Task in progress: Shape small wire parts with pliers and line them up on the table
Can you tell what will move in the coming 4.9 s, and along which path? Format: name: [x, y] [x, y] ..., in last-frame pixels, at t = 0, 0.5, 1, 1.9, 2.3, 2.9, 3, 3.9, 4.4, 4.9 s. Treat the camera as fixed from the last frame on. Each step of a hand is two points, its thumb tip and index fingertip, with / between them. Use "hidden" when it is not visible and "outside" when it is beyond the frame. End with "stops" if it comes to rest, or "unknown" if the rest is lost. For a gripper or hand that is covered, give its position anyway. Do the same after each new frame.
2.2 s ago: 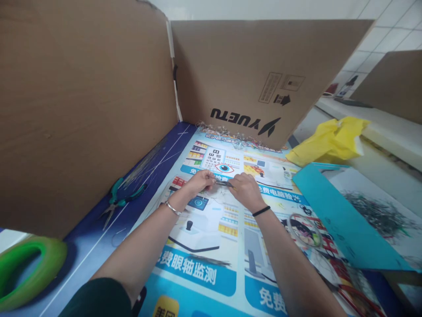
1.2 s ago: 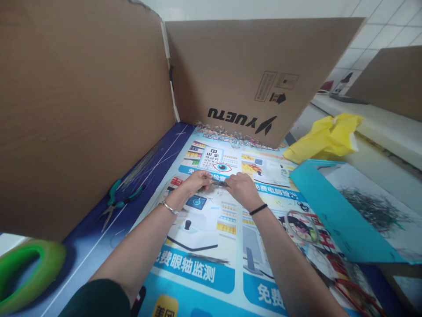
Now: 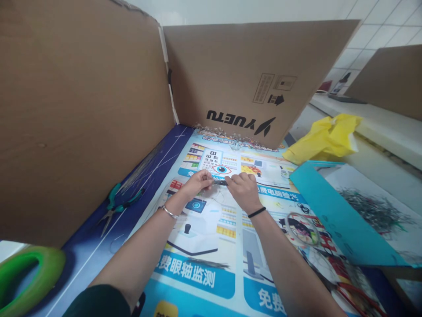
small dark-jawed pliers: [224, 183] [233, 181] [227, 178] [230, 178] [230, 178] [230, 179] [231, 179] [227, 181] stops

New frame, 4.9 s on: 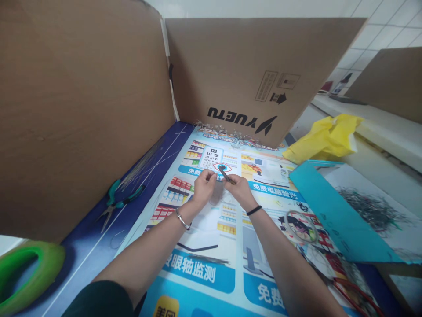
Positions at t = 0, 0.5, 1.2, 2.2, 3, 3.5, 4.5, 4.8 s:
left hand: [216, 175]/[216, 178] [215, 176]/[217, 178] [214, 172]/[214, 174] [215, 172]/[215, 175] [217, 174]/[216, 174] [219, 181]/[216, 183] [217, 184]/[216, 184] [216, 185]/[216, 185]

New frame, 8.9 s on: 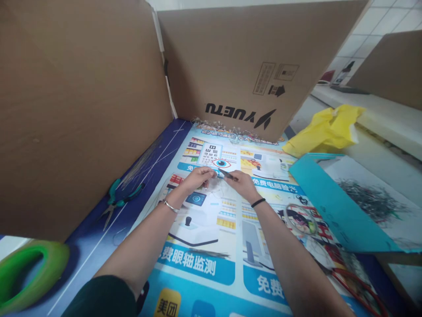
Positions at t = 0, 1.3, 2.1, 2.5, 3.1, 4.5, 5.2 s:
small dark-jawed pliers: [230, 176] [234, 168] [232, 169] [233, 169] [232, 169] [236, 169] [212, 191]
thin silver wire piece: [217, 177] [222, 177] [222, 176] [223, 177] [224, 178] [220, 174] [183, 163]
left hand: [215, 173]/[215, 177] [215, 166]/[220, 174] [219, 177]/[219, 171] [220, 182]/[220, 173] [221, 186]/[220, 175] [214, 167]/[212, 171] [178, 146]/[180, 150]
right hand: [225, 178]/[228, 182] [227, 174]/[229, 176] [226, 176]/[231, 179] [226, 175]/[231, 179] [226, 175]/[230, 178] [230, 168]/[227, 171] [209, 194]/[215, 193]

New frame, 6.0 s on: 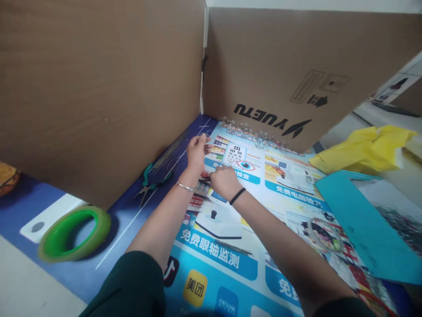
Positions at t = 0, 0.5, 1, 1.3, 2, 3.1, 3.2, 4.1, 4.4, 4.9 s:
small dark-jawed pliers: [208, 180] [246, 191] [258, 193] [258, 193] [253, 192] [238, 188] [238, 189] [263, 182] [265, 177] [261, 173]
thin silver wire piece: [207, 155] [223, 164] [225, 172] [237, 178] [225, 171] [226, 172] [225, 171] [233, 171] [238, 174] [242, 172]
left hand: [205, 134]/[205, 139] [218, 148]/[217, 152] [219, 154]/[218, 157] [235, 156]/[233, 160] [221, 155]/[220, 158] [223, 156]/[223, 160] [223, 156]/[224, 160] [232, 159]/[230, 164] [240, 165]/[233, 166] [243, 172]/[239, 170]
right hand: [214, 178]/[214, 180] [249, 193]/[251, 194] [259, 197]/[263, 197] [259, 196]/[262, 196] [258, 192]/[257, 194] [244, 192]/[243, 194] [244, 192]/[243, 194] [268, 184]/[268, 186] [267, 179]/[269, 181] [263, 176]/[263, 178]

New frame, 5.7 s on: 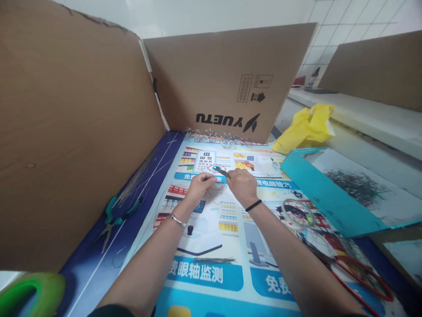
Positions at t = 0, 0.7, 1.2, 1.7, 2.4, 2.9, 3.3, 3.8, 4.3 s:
small dark-jawed pliers: [227, 174] [228, 180] [227, 182] [226, 184] [227, 179] [227, 178] [228, 180] [223, 181] [222, 182]
left hand: [217, 178]/[214, 181] [216, 184]/[216, 189] [215, 181]/[217, 187] [216, 183]/[216, 189] [215, 178]/[216, 180] [214, 181]/[212, 178] [211, 179]/[207, 179] stops
right hand: [228, 177]/[230, 177] [224, 185]/[224, 185] [224, 186]/[226, 188] [222, 188]/[226, 191] [223, 181]/[223, 183] stops

